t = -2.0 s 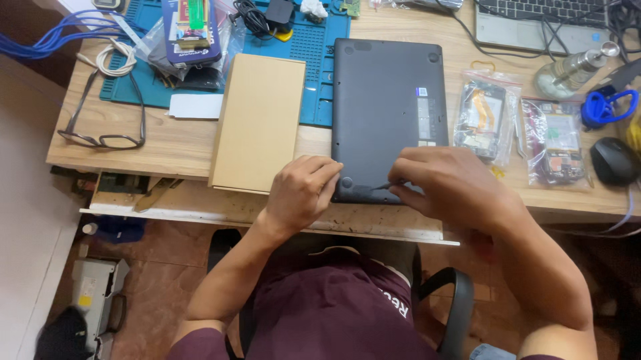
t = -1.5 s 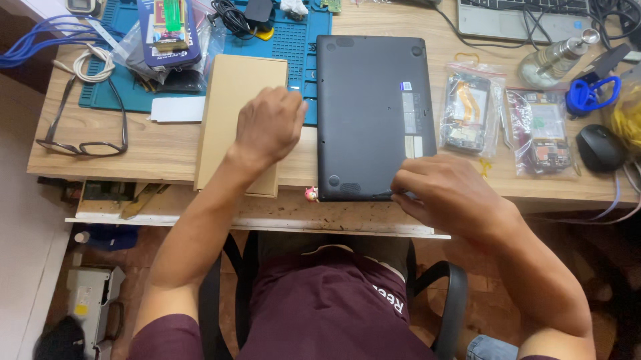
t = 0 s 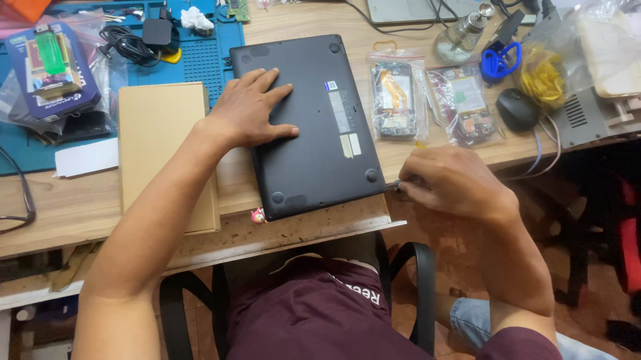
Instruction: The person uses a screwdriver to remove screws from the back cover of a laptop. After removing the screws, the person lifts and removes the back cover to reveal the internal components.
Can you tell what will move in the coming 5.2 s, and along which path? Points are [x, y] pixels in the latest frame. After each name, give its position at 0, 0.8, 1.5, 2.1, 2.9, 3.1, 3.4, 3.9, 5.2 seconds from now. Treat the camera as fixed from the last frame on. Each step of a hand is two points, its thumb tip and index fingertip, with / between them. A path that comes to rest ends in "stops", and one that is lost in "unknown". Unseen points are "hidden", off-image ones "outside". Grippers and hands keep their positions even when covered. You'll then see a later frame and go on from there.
small silver screwdriver with red cap: [404, 185] [399, 186] [396, 188] [392, 187] [394, 184] [401, 185] [401, 185] [412, 180] [360, 61]
left hand: [299, 131]/[289, 89] [302, 132]/[290, 88] [388, 205]/[396, 154] [398, 185]/[394, 162] [394, 183]/[395, 150] [406, 190]/[399, 143] [406, 195]/[395, 141] [386, 203]/[380, 162] [210, 47]/[212, 38]
right hand: [405, 187]/[410, 178] [405, 188]/[402, 179] [395, 188]/[398, 171] [400, 181]/[400, 167] [395, 184]/[400, 167] [397, 195]/[396, 170] [394, 197]/[392, 168] [416, 186]/[415, 178] [358, 72]/[367, 67]

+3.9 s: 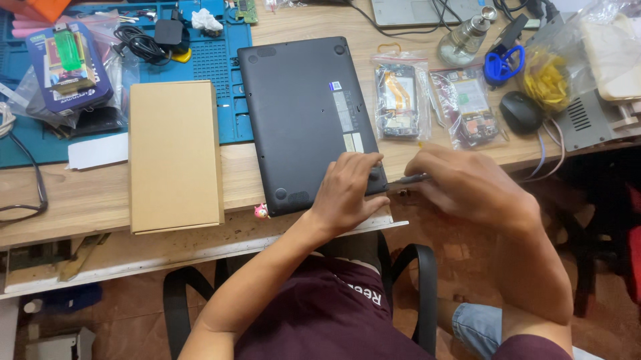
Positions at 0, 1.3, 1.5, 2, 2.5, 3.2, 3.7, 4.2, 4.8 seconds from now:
black laptop: [309, 124] [309, 124] [309, 124] [309, 122] [307, 124] [284, 84] [298, 90] [309, 94] [316, 115]
small silver screwdriver with red cap: [412, 179] [363, 63] [362, 61] [365, 67] stops
left hand: [387, 202]/[381, 161] [218, 49]/[220, 40] [224, 57]/[223, 51] [273, 119]/[248, 105] [277, 122]/[233, 103] [264, 85]/[247, 53] [286, 93]/[280, 56] [299, 92]/[298, 52] [300, 109]/[326, 73]
right hand: [416, 184]/[415, 177] [361, 74]/[370, 69] [364, 67]/[368, 59] [337, 133]/[357, 106] [328, 143]/[368, 90] [327, 146]/[372, 99] [372, 125]/[376, 106] [410, 93]/[432, 58] [394, 110]/[445, 70]

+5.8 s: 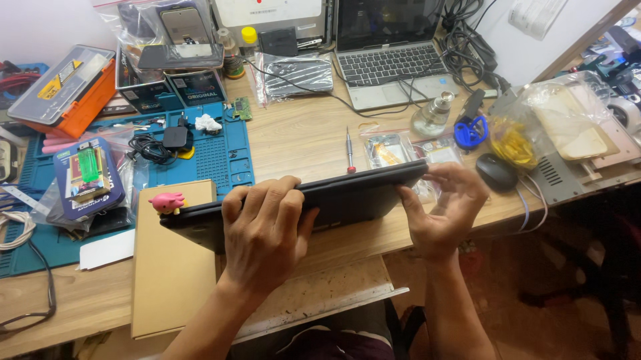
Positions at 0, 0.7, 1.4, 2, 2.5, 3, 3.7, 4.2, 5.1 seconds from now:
black laptop: [298, 208] [297, 210] [292, 217] [289, 218] [285, 223] [284, 227] [287, 229] [290, 227] [299, 220]
left hand: [320, 203]/[301, 195] [327, 206]/[309, 178] [322, 208]/[304, 181] [294, 207]/[291, 187] [258, 207]/[258, 194] [267, 221]/[267, 206] [272, 224]/[266, 219] [263, 204]/[265, 214] [274, 207]/[268, 208]
right hand: [398, 184]/[454, 167] [388, 195]/[432, 170] [319, 254]/[365, 187] [264, 284]/[301, 192] [227, 314]/[261, 205] [224, 288]/[260, 166] [253, 283]/[291, 176] [259, 274]/[288, 167] [289, 219]/[305, 202]

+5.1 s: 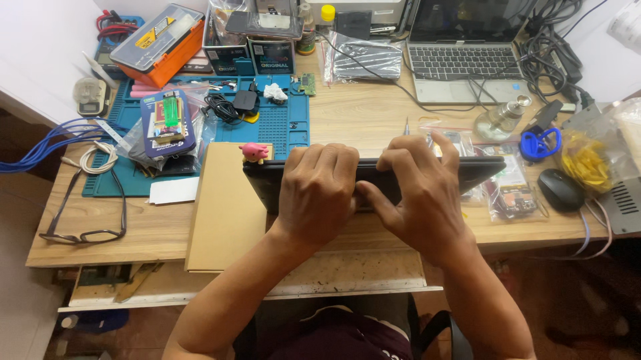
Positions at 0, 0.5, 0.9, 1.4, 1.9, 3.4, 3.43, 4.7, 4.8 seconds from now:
left hand: [351, 169]/[346, 169] [350, 168]/[344, 171] [374, 177]/[344, 158] [368, 182]/[332, 156] [320, 185]/[254, 159] [306, 186]/[249, 178] [304, 186]/[248, 179] [290, 185]/[248, 178] [290, 185]/[248, 177]
right hand: [362, 183]/[383, 168] [361, 181]/[385, 163] [378, 155]/[378, 154] [352, 161]/[364, 162] [342, 166]/[346, 172] [329, 187]/[331, 161] [329, 188]/[331, 162] [424, 180]/[471, 161] [423, 176]/[467, 164]

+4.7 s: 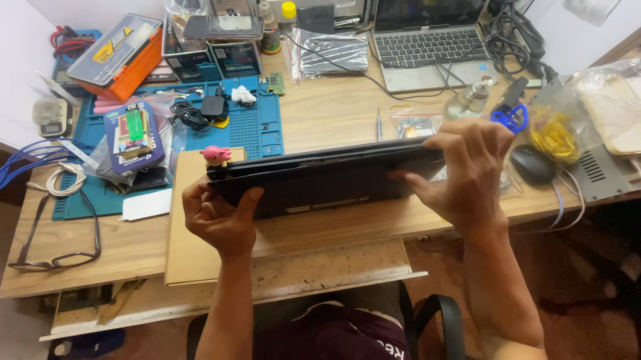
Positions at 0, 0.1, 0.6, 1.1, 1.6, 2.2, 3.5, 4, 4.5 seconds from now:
black laptop: [333, 180] [333, 180] [333, 180] [332, 180] [333, 177] [342, 176] [326, 191] [315, 191] [318, 189]
left hand: [258, 189]/[215, 186] [258, 189]/[215, 185] [258, 189]/[216, 189] [258, 189]/[215, 188] [258, 189]/[215, 187] [260, 186]/[217, 185] [289, 271]/[282, 282] [290, 283]/[284, 287] [286, 280]/[284, 287]
right hand: [388, 170]/[430, 147] [387, 167]/[427, 151] [397, 167]/[435, 147] [408, 164]/[461, 147] [431, 157]/[466, 151] [425, 178]/[439, 163] [316, 131]/[312, 112] [297, 133]/[294, 120] [299, 131]/[299, 117]

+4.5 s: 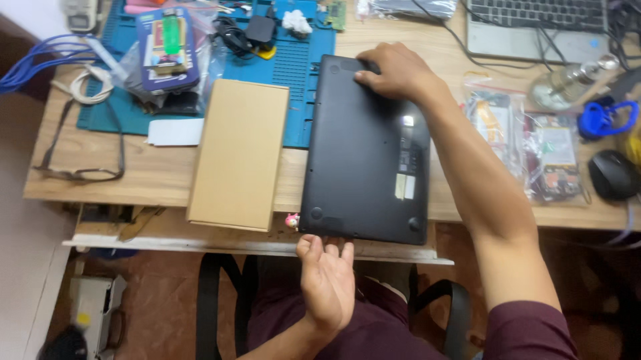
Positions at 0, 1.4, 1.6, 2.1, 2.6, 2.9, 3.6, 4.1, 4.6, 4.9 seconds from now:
black laptop: [368, 149] [366, 147] [368, 149] [374, 151] [386, 151] [386, 154] [381, 149] stops
left hand: [316, 240]/[314, 246] [313, 251]/[317, 237] [310, 253]/[315, 235] [310, 249]/[327, 227] [328, 240]/[327, 212] [320, 241]/[323, 237] [404, 111]/[389, 93] [395, 69]/[366, 54] [397, 63]/[372, 51] [399, 65]/[372, 54]
right hand: [357, 76]/[359, 57] [338, 259]/[335, 202] [362, 233]/[351, 202] [363, 232]/[348, 209] [373, 226]/[362, 212] [390, 243]/[429, 197] [405, 237]/[432, 211] [406, 234]/[438, 216] [413, 239]/[440, 215] [421, 241]/[442, 216]

